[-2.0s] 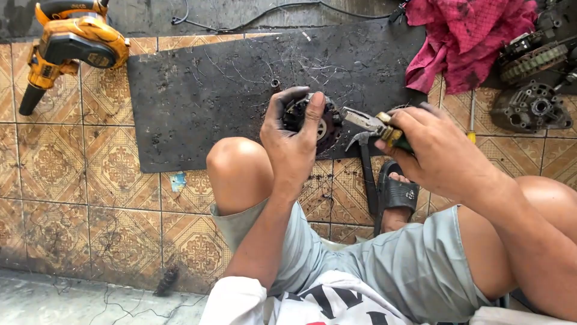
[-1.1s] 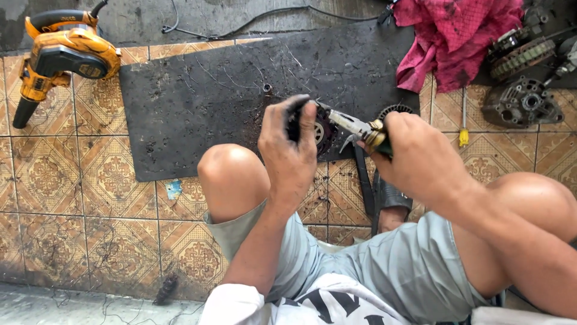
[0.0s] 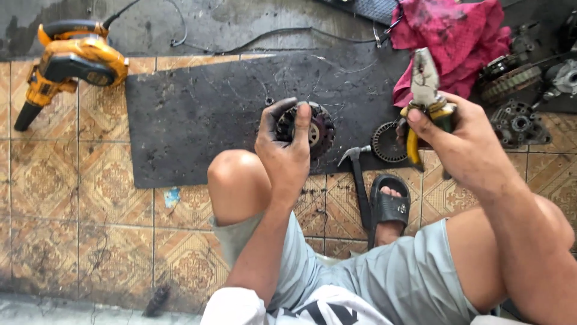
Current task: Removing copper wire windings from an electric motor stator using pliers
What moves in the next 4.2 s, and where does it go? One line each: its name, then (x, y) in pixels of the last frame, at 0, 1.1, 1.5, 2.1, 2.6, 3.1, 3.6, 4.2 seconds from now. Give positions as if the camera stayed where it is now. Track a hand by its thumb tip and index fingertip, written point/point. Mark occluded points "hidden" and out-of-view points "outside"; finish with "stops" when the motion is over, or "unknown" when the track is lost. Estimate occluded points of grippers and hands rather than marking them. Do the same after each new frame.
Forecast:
round black motor stator: (307, 129) (296, 136) (314, 146) (310, 140) (286, 133) (308, 156) (284, 138) (293, 130)
yellow and green handled pliers: (426, 107) (383, 129) (420, 102) (368, 146) (378, 145) (404, 113) (369, 142) (365, 144)
left hand: (304, 108)/(295, 104) (291, 113)/(286, 107) (328, 128)/(319, 121) (322, 124)/(307, 112) (276, 109)/(274, 106) (322, 137)/(319, 135) (287, 107)/(273, 112) (296, 121)/(279, 116)
right hand: (407, 117)/(412, 125) (371, 141)/(391, 138) (396, 110)/(412, 108) (358, 160)/(383, 155) (367, 160)/(386, 160) (389, 123)/(407, 125) (364, 157)/(372, 145) (360, 159)/(368, 145)

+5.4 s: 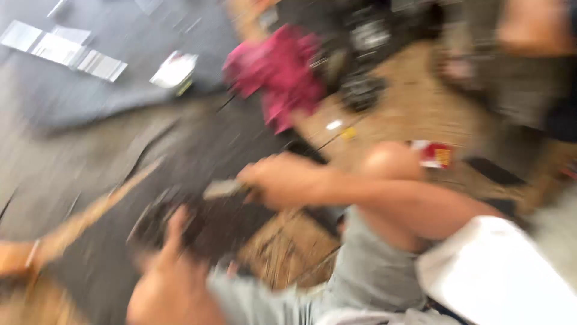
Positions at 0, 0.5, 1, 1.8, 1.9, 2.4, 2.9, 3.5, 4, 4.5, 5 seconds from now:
round black motor stator: (169, 225) (183, 222) (187, 223) (193, 239) (209, 243) (183, 232) (190, 229) (204, 246) (181, 244) (186, 243) (187, 253)
yellow and green handled pliers: (242, 188) (249, 188) (251, 185) (244, 165) (245, 155) (257, 187) (247, 190) (244, 149) (249, 196) (242, 199) (239, 189)
left hand: (205, 263)/(166, 221) (194, 216)/(160, 214) (198, 216)/(163, 212) (195, 232)/(174, 212) (212, 235)/(196, 209) (180, 223)/(163, 213) (191, 219)/(170, 209) (206, 234)/(198, 212) (175, 224)/(170, 213) (180, 224)/(175, 214) (193, 232)/(185, 218)
right hand: (250, 203)/(252, 189) (255, 204)/(251, 184) (257, 200)/(259, 181) (238, 181)/(254, 172) (239, 176)/(255, 170) (257, 201)/(266, 188) (249, 204)/(257, 190) (236, 166)/(249, 158) (253, 215)/(259, 199) (240, 214)/(251, 201) (237, 209)/(246, 198)

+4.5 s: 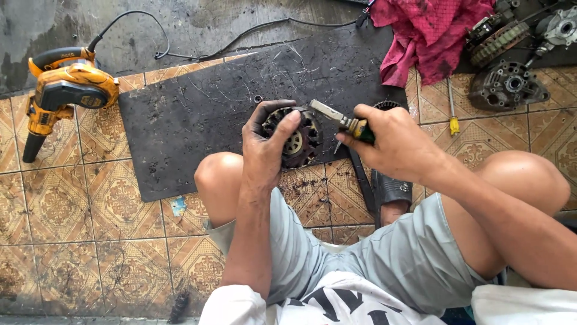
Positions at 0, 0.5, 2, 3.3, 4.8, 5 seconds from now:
round black motor stator: (291, 136) (291, 146) (307, 134) (285, 137) (276, 131) (258, 129)
yellow and green handled pliers: (352, 126) (358, 115) (358, 124) (389, 92) (356, 126) (382, 122)
left hand: (299, 114)/(293, 102) (310, 130)/(305, 112) (310, 111)/(311, 103) (269, 102)/(291, 110) (243, 96)/(277, 104) (229, 96)/(261, 102)
right hand: (341, 139)/(359, 134) (343, 133)/(359, 127) (357, 139)/(366, 125) (378, 110)/(391, 102) (341, 144)/(362, 140) (363, 141)/(374, 135)

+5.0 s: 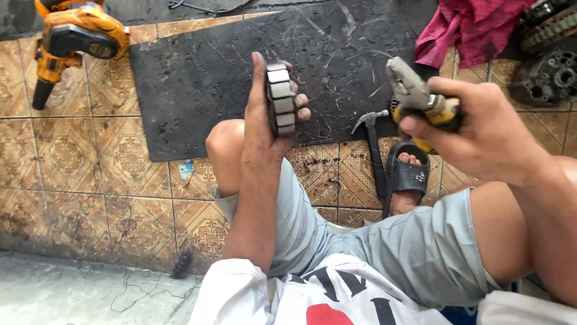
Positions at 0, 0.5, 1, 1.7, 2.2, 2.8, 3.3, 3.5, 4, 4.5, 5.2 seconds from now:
round black motor stator: (281, 99) (313, 117) (323, 128) (315, 118) (319, 111) (300, 108) (311, 108) (316, 109) (316, 117) (300, 101) (320, 131)
yellow and green handled pliers: (426, 107) (415, 120) (392, 133) (391, 119) (392, 129) (392, 135) (384, 138) (383, 140) (373, 155) (390, 138) (418, 81)
left hand: (254, 58)/(288, 68) (287, 68)/(313, 84) (317, 89)/(332, 97) (325, 84)/(327, 87) (325, 77)/(329, 78) (313, 87)/(302, 79) (331, 102)/(315, 86) (335, 103)/(317, 88) (310, 79)/(317, 81) (257, 66)/(289, 73) (325, 94)/(331, 99)
right hand: (400, 127)/(414, 120) (403, 141)/(417, 139) (376, 152)/(395, 154) (371, 135)/(384, 137) (375, 149)/(386, 143) (379, 157)/(371, 146) (373, 160)/(387, 156) (371, 161)/(383, 156) (378, 163)/(372, 149) (370, 159)/(380, 144) (395, 97)/(399, 92)

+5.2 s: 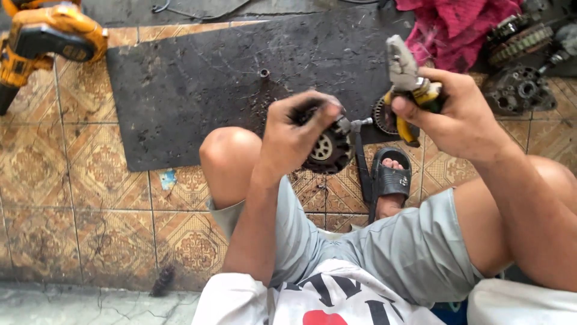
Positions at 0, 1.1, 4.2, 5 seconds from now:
round black motor stator: (323, 139) (325, 124) hidden hidden
yellow and green handled pliers: (413, 91) (382, 121) (359, 123) (360, 124)
right hand: (391, 106)/(394, 101) (370, 137)/(387, 133) (368, 138)/(371, 123) (379, 139)/(376, 130)

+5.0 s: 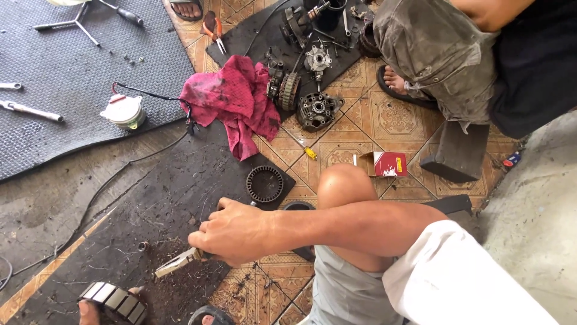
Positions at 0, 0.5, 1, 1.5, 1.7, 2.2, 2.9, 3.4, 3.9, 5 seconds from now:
round black motor stator: hidden (123, 301) (110, 306) (125, 285) (124, 287) (143, 288) (162, 266) (138, 272) (95, 308) (157, 284)
yellow and green handled pliers: (196, 254) (204, 252) (213, 261) (224, 239) (220, 245) (200, 215) (208, 222) (197, 192) (211, 234) (201, 192)
right hand: (220, 248)/(213, 244) (220, 253)/(215, 245) (213, 286)/(208, 274) (229, 249)/(223, 243) (220, 256)/(216, 253) (193, 231)/(192, 227) (203, 241)/(204, 237) (186, 203)/(197, 206) (215, 253)/(222, 242) (199, 217)/(214, 205)

